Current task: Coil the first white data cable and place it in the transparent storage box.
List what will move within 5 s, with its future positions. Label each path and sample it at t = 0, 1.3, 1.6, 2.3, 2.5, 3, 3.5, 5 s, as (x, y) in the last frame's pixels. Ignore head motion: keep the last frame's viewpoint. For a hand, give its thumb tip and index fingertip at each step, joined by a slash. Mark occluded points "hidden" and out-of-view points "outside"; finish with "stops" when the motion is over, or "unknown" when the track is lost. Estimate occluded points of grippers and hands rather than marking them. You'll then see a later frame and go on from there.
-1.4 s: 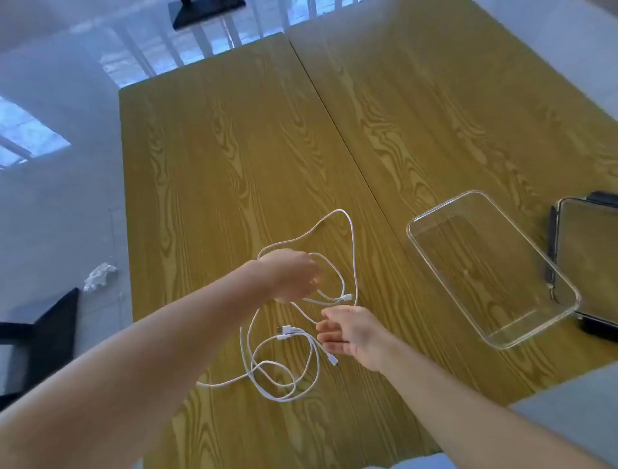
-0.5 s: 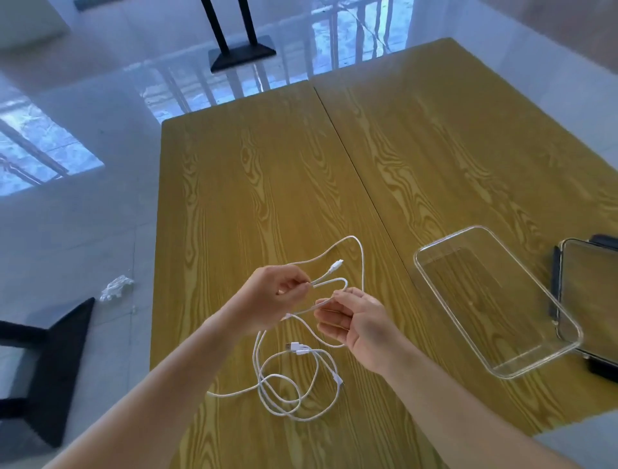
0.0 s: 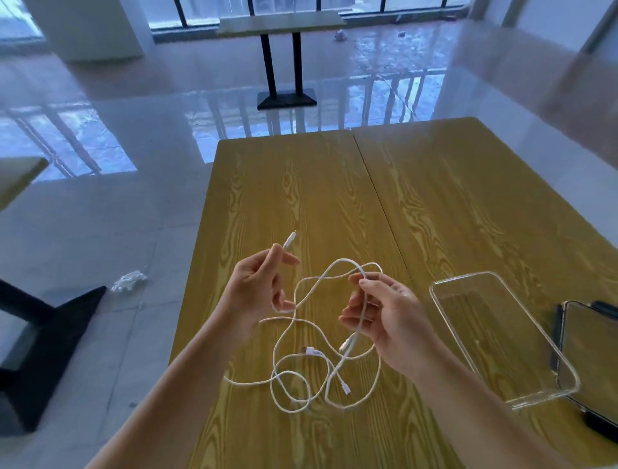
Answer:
white data cable: (346, 295) (294, 275) (291, 273) (273, 296) (277, 282) (267, 290) (258, 316) (250, 281)
left hand: (278, 248)/(299, 263) (225, 258)/(244, 293) (237, 251)/(285, 248) (248, 239)/(296, 257) (235, 236)/(278, 234) (235, 248)/(280, 251) (242, 245)/(274, 254) (214, 241)/(249, 253)
right hand: (357, 282)/(347, 280) (294, 271)/(271, 281) (290, 284)/(268, 294) (267, 311)/(271, 318) (276, 293)/(293, 323) (281, 299)/(255, 287) (266, 341)/(261, 366) (283, 252)/(257, 263)

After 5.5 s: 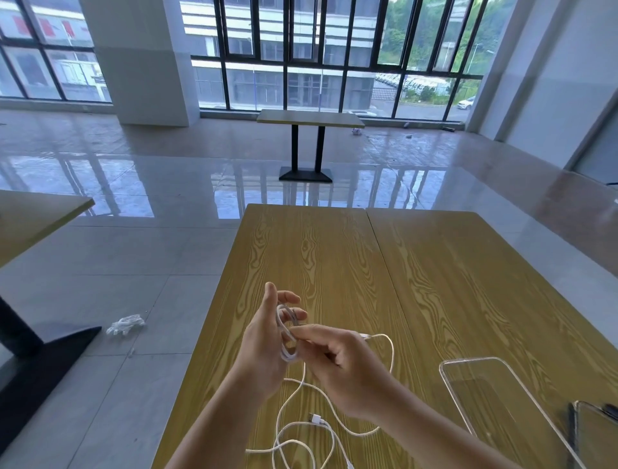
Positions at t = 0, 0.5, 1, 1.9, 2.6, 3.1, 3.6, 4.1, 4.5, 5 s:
white data cable: (288, 337) (285, 325) (253, 315) (282, 313) (290, 328) (260, 315) (240, 307) (272, 323) (285, 325) (289, 324)
left hand: (274, 283)/(305, 302) (279, 285)/(292, 301) (251, 262)/(256, 268) (285, 291)/(292, 299) (290, 284)/(305, 299) (260, 293)/(258, 281) (243, 277)/(243, 268) (282, 303)/(294, 295) (292, 311)/(302, 304) (285, 285)/(304, 300)
right hand: (300, 340)/(281, 339) (291, 348)/(278, 352) (315, 434)/(315, 448) (337, 300)/(336, 311) (290, 328)/(283, 326) (308, 349)/(295, 348) (323, 375)/(300, 370) (342, 342)/(353, 358) (342, 301)/(341, 315) (313, 306)/(291, 291)

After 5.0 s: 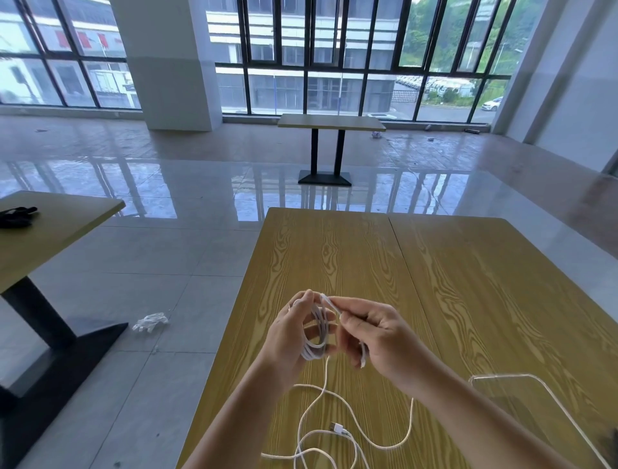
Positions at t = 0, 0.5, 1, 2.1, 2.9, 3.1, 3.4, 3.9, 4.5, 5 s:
white data cable: (317, 332) (312, 334) (310, 324) (328, 341) (335, 348) (337, 350) (339, 351) (352, 340) (353, 359) (349, 367)
left hand: (313, 292)/(332, 308) (330, 315)/(325, 309) (313, 312)/(309, 297) (327, 332)/(329, 316) (331, 341)/(338, 329) (335, 342)/(343, 329) (346, 324)/(350, 320) (334, 349)/(333, 346) (334, 354)/(346, 343) (348, 363)/(332, 367)
right hand: (342, 314)/(320, 299) (320, 343)/(313, 340) (351, 348)/(338, 340) (345, 354)/(341, 332) (352, 331)/(362, 335) (348, 328)/(355, 327) (351, 337)/(345, 330) (366, 330)/(367, 328) (360, 356)/(369, 363) (360, 363)/(368, 363)

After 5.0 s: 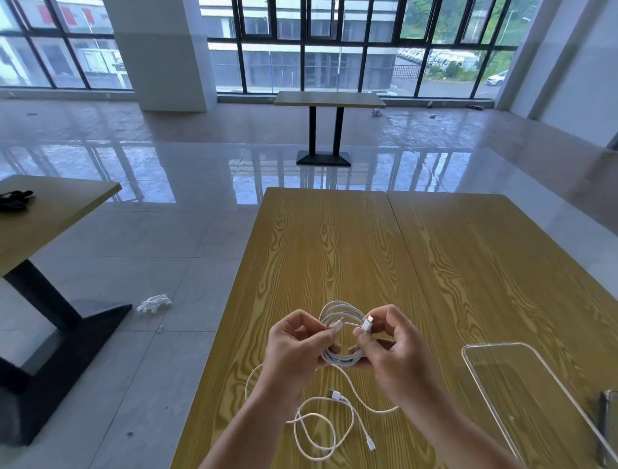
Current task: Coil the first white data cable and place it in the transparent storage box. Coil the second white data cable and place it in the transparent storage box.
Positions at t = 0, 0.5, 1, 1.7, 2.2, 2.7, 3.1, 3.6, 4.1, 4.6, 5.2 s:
white data cable: (344, 334) (349, 332) (374, 349) (461, 374) (517, 386) (525, 382) (512, 377) (508, 376) stops
left hand: (342, 330)/(327, 333) (332, 331)/(328, 320) (352, 352)/(347, 334) (456, 375)/(444, 359) (517, 383)/(507, 372) (522, 383)/(519, 374) (507, 374)/(512, 365) (492, 373)/(504, 368) (500, 369)/(512, 372) (474, 353)/(480, 357) (382, 391)/(388, 392)
right hand: (354, 330)/(362, 330) (360, 336)/(367, 335) (389, 352)/(394, 338) (488, 378)/(481, 369) (553, 402)/(540, 390) (559, 403)/(550, 391) (531, 394)/(522, 382) (524, 394)/(523, 381) (532, 389)/(522, 388) (566, 389)/(542, 385) (511, 378)/(490, 377)

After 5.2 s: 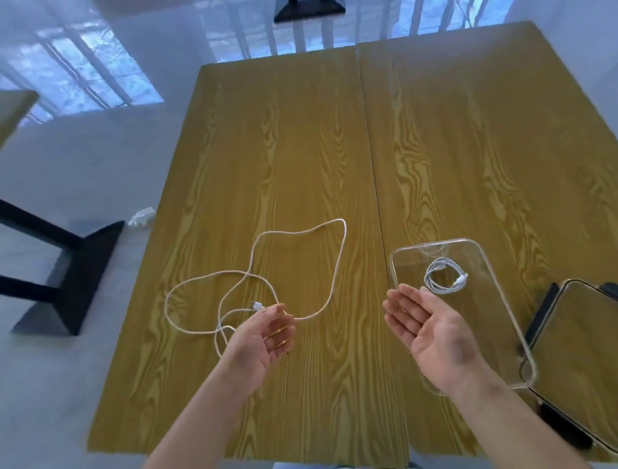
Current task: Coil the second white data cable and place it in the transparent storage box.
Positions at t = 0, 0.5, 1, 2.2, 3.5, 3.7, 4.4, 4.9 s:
thin white data cable: (253, 280) (253, 280) (253, 291) (256, 296) (224, 307) (228, 307) (221, 313) (220, 304)
left hand: (276, 311)/(286, 310) (202, 356)/(213, 355) (208, 338)/(211, 338) (205, 339)/(209, 340) (160, 245)/(167, 242) (159, 235)/(159, 233) (133, 223)/(169, 226) (70, 194)/(108, 204)
right hand: (418, 291)/(397, 290) (323, 317)/(308, 321) (281, 318)/(277, 321) (274, 292)/(273, 294) (170, 277)/(163, 280) (166, 287)/(149, 278) (143, 319)/(154, 352) (230, 338)/(236, 345)

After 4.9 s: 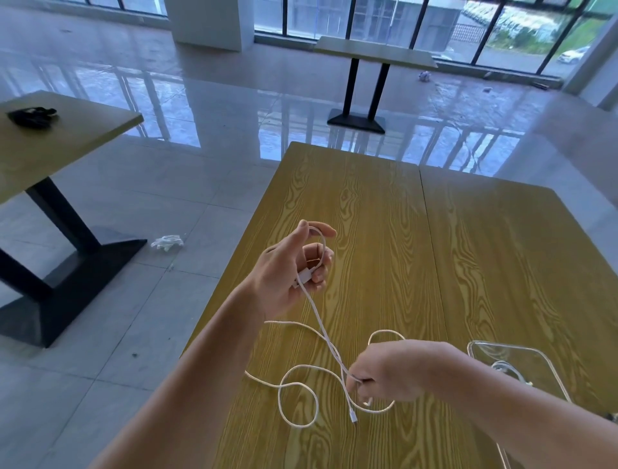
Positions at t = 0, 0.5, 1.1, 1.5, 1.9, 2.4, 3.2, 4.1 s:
thin white data cable: (328, 348) (317, 333) (307, 345) (329, 347) (325, 343) (325, 337) (329, 340) (326, 318)
left hand: (309, 222)/(336, 238) (274, 210)/(304, 220) (264, 213)/(292, 225) (289, 254)/(309, 268) (290, 258)/(313, 269) (302, 265)/(323, 264) (326, 262)/(342, 277) (287, 226)/(315, 234)
right hand: (361, 383)/(354, 393) (345, 358)/(348, 374) (349, 374)/(368, 388) (366, 303)/(365, 319) (344, 292)/(322, 290) (339, 308)/(318, 295) (334, 318)/(332, 325) (375, 343)/(371, 357)

